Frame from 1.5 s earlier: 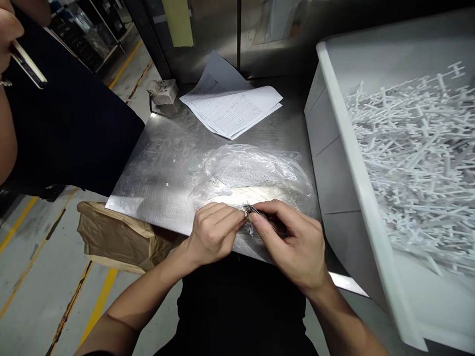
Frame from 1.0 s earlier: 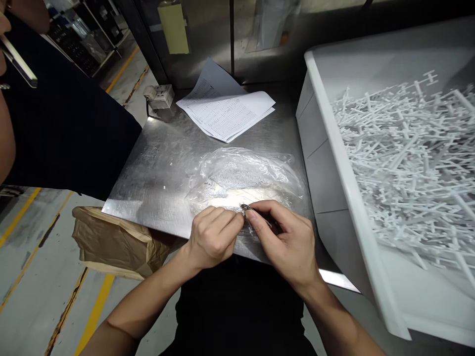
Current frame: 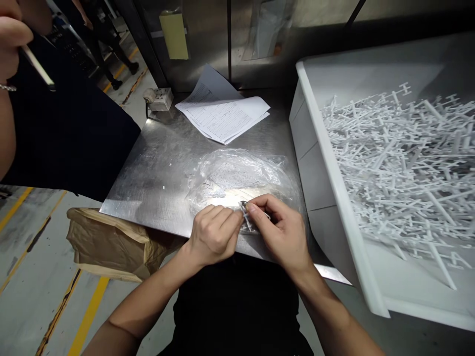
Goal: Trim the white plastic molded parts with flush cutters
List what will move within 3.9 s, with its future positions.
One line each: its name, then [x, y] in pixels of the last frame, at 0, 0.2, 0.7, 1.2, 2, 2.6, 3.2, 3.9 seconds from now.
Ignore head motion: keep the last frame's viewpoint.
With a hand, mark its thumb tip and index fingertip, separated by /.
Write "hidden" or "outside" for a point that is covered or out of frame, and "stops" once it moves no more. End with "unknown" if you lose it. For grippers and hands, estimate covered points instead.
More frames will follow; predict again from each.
small metal flush cutters: [254, 210] [258, 203] [253, 210] [253, 212] [253, 213] [251, 218] stops
white plastic molded sprue: [246, 218] [237, 211] [231, 207] stops
left hand: [238, 218]/[241, 222] [231, 213]/[237, 216] [225, 205]/[226, 219] [228, 206]/[227, 220] [229, 206]/[228, 221] [226, 204]/[226, 219] [228, 206]/[226, 219] [229, 207]/[231, 214]
right hand: [249, 204]/[248, 213] [254, 204]/[252, 203] [251, 212]/[247, 210] [248, 213]/[244, 214] [248, 212]/[244, 213] [246, 220]/[244, 219] [244, 220]/[241, 219] [246, 215]/[243, 219]

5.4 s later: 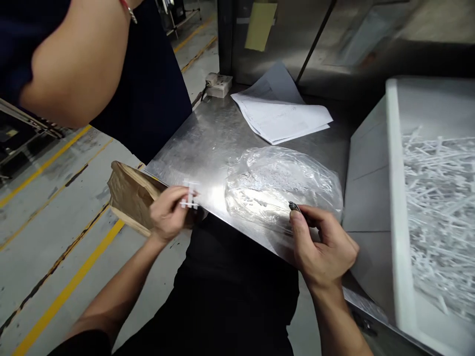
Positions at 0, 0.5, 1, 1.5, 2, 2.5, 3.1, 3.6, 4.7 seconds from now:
small metal flush cutters: [301, 212] [301, 213] [281, 210] [279, 209] [292, 215] [312, 209] [299, 206] stops
white plastic molded sprue: hidden hidden hidden hidden hidden [283, 200] [277, 205] [280, 210] [280, 214]
right hand: [294, 212]/[294, 209] [296, 208]/[292, 208] [271, 207]/[280, 212] [272, 206]/[276, 208] [284, 208]/[284, 214] [302, 207]/[299, 200] [293, 205]/[292, 202] [291, 204]/[290, 204] [291, 204]/[288, 206]

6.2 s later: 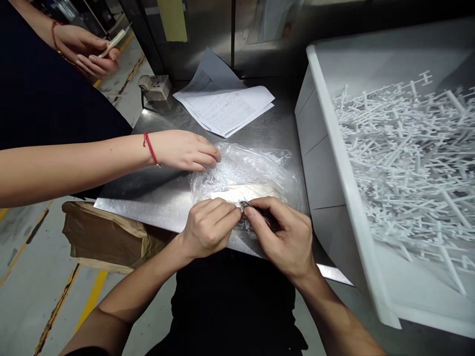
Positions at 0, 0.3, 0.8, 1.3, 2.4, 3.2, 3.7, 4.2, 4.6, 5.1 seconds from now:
white plastic molded sprue: [243, 214] [244, 213] [244, 213] [247, 216] [233, 204] stops
left hand: [235, 214]/[241, 217] [235, 215]/[241, 218] [237, 216]/[242, 220] [237, 215]/[245, 216] [226, 202]/[230, 210] [227, 204]/[230, 214] [227, 206]/[231, 215] [229, 202]/[231, 211] stops

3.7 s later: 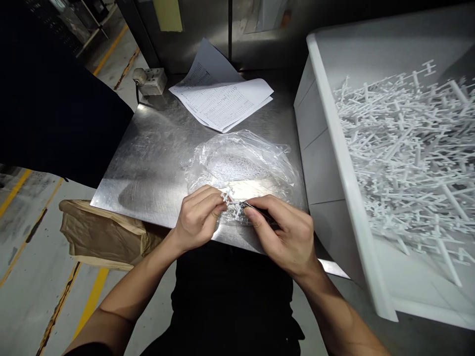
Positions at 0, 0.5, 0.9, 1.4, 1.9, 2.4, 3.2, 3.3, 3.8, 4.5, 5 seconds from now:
white plastic molded sprue: [232, 203] [234, 202] [231, 200] [232, 199] [233, 202] [233, 200] [224, 194] [224, 194] [231, 201] stops
left hand: [225, 202]/[228, 211] [227, 198]/[229, 207] [225, 197]/[227, 205] [226, 198]/[229, 205] [225, 201]/[231, 204] [228, 199]/[233, 202] [222, 197]/[225, 195] [222, 198]/[226, 195] [225, 202]/[227, 200] stops
right hand: [249, 208]/[245, 210] [247, 201]/[245, 209] [247, 209]/[244, 211] [244, 210]/[242, 211] [247, 209]/[243, 211] [246, 202]/[244, 211] [254, 203]/[252, 202] [254, 203]/[252, 202] [247, 206]/[244, 207] stops

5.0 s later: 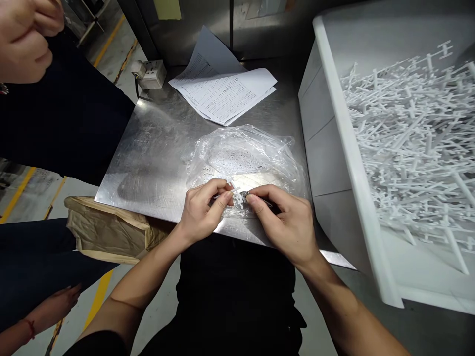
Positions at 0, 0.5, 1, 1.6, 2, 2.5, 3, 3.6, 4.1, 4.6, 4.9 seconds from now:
small metal flush cutters: [256, 199] [253, 203] [252, 206] [252, 206] [254, 203] [256, 200] [263, 194] [264, 191] [261, 201] [257, 206] [256, 206]
white plastic molded sprue: [236, 194] [234, 195] [234, 195] [234, 195] [236, 196] [238, 196] [228, 191] [246, 199] stops
left hand: [232, 193]/[233, 193] [230, 193]/[230, 193] [229, 193]/[230, 193] [229, 194]/[230, 195] [231, 194]/[234, 193] [231, 192]/[234, 192] [225, 193]/[228, 189] [242, 202]/[247, 199] [240, 204]/[243, 208] [236, 204]/[243, 208] [236, 204]/[242, 210]
right hand: [249, 195]/[247, 200] [249, 203]/[247, 203] [248, 205]/[244, 206] [247, 205]/[243, 206] [249, 200]/[247, 205] [249, 195]/[249, 205] [263, 193]/[259, 196] [259, 191]/[253, 190] [254, 201]/[251, 198] [250, 206]/[247, 202] [249, 206]/[245, 203]

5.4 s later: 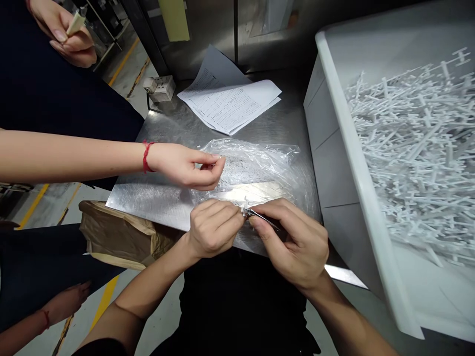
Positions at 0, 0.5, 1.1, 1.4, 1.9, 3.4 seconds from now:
small metal flush cutters: [261, 217] [262, 214] [262, 205] [268, 201] [263, 206] [260, 204]
right hand: [254, 216]/[248, 215] [254, 210]/[251, 213] [256, 199]/[256, 208] [263, 200]/[261, 202] [258, 206]/[256, 204] [253, 198]/[253, 209]

